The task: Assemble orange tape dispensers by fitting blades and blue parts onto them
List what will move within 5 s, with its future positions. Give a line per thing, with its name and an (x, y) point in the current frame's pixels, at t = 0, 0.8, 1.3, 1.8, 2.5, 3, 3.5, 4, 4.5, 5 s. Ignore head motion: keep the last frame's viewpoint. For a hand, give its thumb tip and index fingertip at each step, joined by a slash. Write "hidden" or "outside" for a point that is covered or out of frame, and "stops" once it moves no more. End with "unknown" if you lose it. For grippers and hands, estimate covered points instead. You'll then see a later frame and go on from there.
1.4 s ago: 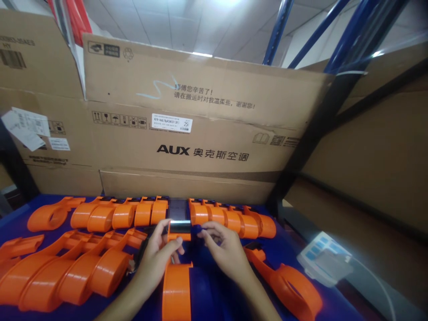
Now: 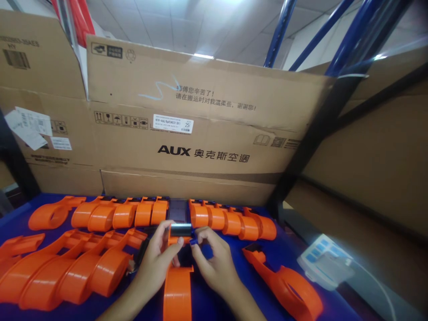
orange tape dispenser: (178, 281) (179, 282) (179, 293) (176, 295) (166, 278) (166, 278) (169, 278) (174, 284) (170, 283) (179, 281)
small blue plastic side piece: (195, 241) (192, 244) (196, 246) (185, 243) (158, 224) (157, 224) (160, 226) (167, 236) (164, 231) (169, 233)
large blue plastic cover: hidden hidden hidden hidden hidden hidden (188, 258) (206, 243) (193, 235) (192, 234)
left hand: (182, 237)/(179, 226) (183, 236)/(179, 226) (193, 251)/(190, 223) (191, 249)/(191, 230) (159, 222)/(175, 214) (159, 222)/(172, 214) (161, 225)/(173, 217) (169, 239)/(176, 223) (166, 230)/(182, 222) (172, 234)/(185, 223)
right hand: (196, 240)/(199, 247) (194, 243)/(199, 254) (203, 237)/(194, 222) (192, 241)/(197, 238) (182, 290)/(185, 280) (183, 282)/(186, 276) (182, 268)/(186, 275) (203, 228)/(204, 239) (199, 234)/(198, 228) (194, 243)/(190, 221)

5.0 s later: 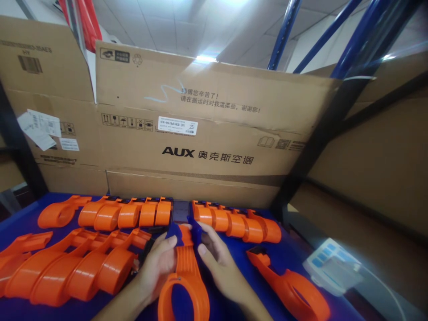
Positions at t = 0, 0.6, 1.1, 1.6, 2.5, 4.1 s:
orange tape dispenser: (184, 281) (193, 263) (195, 261) (188, 257) (179, 233) (142, 217)
small blue plastic side piece: (174, 234) (176, 236) (177, 236) (174, 241) hidden (159, 179)
large blue plastic cover: (196, 235) (197, 233) (196, 234) (200, 242) (194, 250) (162, 199)
left hand: (177, 234)/(189, 223) (181, 237)/(176, 215) (182, 238)/(175, 214) (178, 241)/(174, 214) (180, 238)/(171, 220) (131, 217)/(128, 197)
right hand: (198, 244)/(194, 222) (203, 241)/(198, 225) (200, 242)/(196, 225) (197, 250)/(196, 223) (190, 259)/(197, 229) (238, 237)/(208, 216)

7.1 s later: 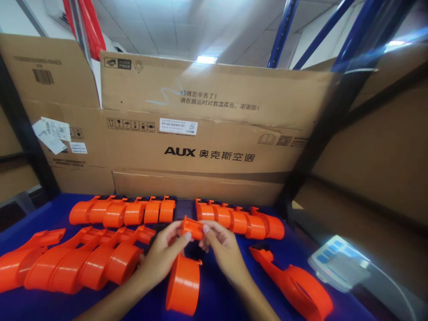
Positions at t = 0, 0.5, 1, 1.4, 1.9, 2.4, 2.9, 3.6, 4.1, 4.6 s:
orange tape dispenser: (185, 270) (161, 252) (159, 253) (168, 262) (173, 263) (174, 262) (169, 264) (175, 265) (179, 270) hidden
silver metal blade: (181, 262) (181, 262) (193, 239) (203, 223) (204, 220) (202, 222) (202, 222) (199, 223) (194, 227) hidden
left hand: (189, 229)/(189, 222) (163, 213)/(162, 232) (162, 214)/(159, 231) (174, 221)/(175, 228) (180, 225)/(182, 226) (181, 223)/(182, 231) (177, 223)/(181, 234) (183, 226)/(187, 225) (189, 237)/(196, 230) unknown
right hand: (203, 224)/(197, 224) (185, 277)/(176, 255) (184, 265)/(183, 266) (211, 221)/(208, 226) (214, 219)/(210, 227) (212, 219)/(209, 228) (213, 220)/(210, 224) (209, 223)/(207, 228) (204, 230)/(198, 223) (185, 257)/(176, 240)

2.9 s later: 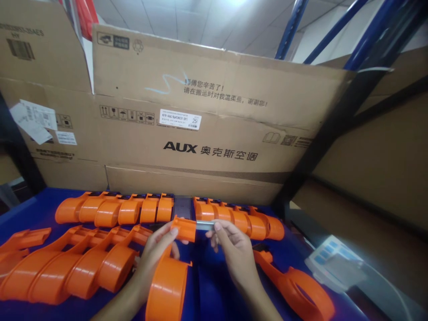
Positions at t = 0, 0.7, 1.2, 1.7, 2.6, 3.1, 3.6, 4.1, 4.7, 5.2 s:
orange tape dispenser: (169, 275) (177, 277) (182, 285) hidden hidden (175, 273) (186, 287) (176, 283) stops
silver metal blade: (205, 225) (201, 227) (196, 231) hidden hidden (182, 215) (188, 227) (184, 224) (182, 224) (181, 224)
black plastic blade guard: hidden hidden hidden hidden (180, 254) (206, 227) (192, 234) (184, 230) (182, 231) (181, 229)
small blue plastic side piece: hidden hidden hidden hidden hidden hidden hidden hidden (206, 244) (212, 235)
left hand: (177, 226)/(180, 237) (183, 229)/(187, 227) (190, 242)/(197, 233) unknown
right hand: (216, 223)/(211, 227) (212, 226)/(208, 231) (206, 234)/(198, 226) (184, 261)/(174, 244) (180, 265)/(180, 269) (207, 234)/(203, 223) (201, 242)/(194, 227) (210, 232)/(205, 228) (204, 245)/(205, 243) (206, 232)/(206, 230)

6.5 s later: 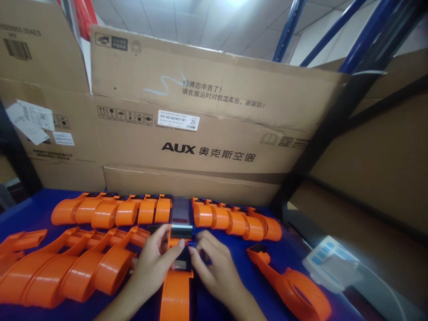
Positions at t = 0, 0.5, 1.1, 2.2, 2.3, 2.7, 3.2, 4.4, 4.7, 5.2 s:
orange tape dispenser: (176, 284) (176, 286) (173, 287) (168, 285) (167, 283) (167, 284) (172, 283) (182, 284) (194, 284) (202, 264)
small blue plastic side piece: (193, 245) (193, 246) (194, 240) (174, 231) (170, 228) (170, 228) (174, 230) (177, 236) (183, 248) (177, 234)
large blue plastic cover: hidden hidden hidden (209, 289) (209, 289) (208, 282) (213, 248) (206, 243) (207, 244) (202, 233)
left hand: (185, 238)/(184, 229) (187, 238)/(186, 230) (186, 240)/(183, 219) (174, 224)/(186, 231) (168, 222)/(187, 234) (168, 224)/(189, 239) (174, 228)/(188, 231) (178, 235)/(184, 221) (184, 246)/(185, 224) (181, 234)/(180, 223)
right hand: (194, 246)/(199, 260) (195, 247)/(197, 259) (207, 236)/(203, 231) (205, 245)/(205, 249) (211, 260)/(211, 260) (205, 291)/(207, 265) (202, 240)/(205, 241) (203, 232)/(191, 218) (207, 234)/(200, 221) (206, 238)/(203, 225)

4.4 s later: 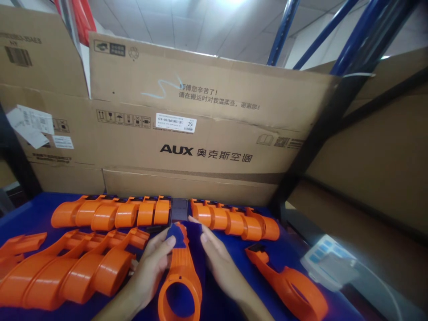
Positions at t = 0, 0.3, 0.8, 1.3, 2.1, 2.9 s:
orange tape dispenser: (181, 284) (192, 283) (200, 264) (200, 261) (177, 243) (177, 237)
small blue plastic side piece: (176, 236) (181, 248) (176, 234) (176, 235) hidden hidden
large blue plastic cover: (203, 243) (204, 243) (199, 232) (198, 233) (196, 247) (190, 252)
left hand: (176, 235)/(182, 222) (182, 246)/(184, 225) (179, 235)/(178, 224) (179, 238)/(176, 221) (176, 246)/(174, 217) (180, 243)/(172, 231)
right hand: (201, 232)/(189, 218) (205, 234)/(198, 222) (204, 238)/(201, 226) (202, 242)/(198, 228) (194, 259)/(196, 225) (191, 263)/(192, 231)

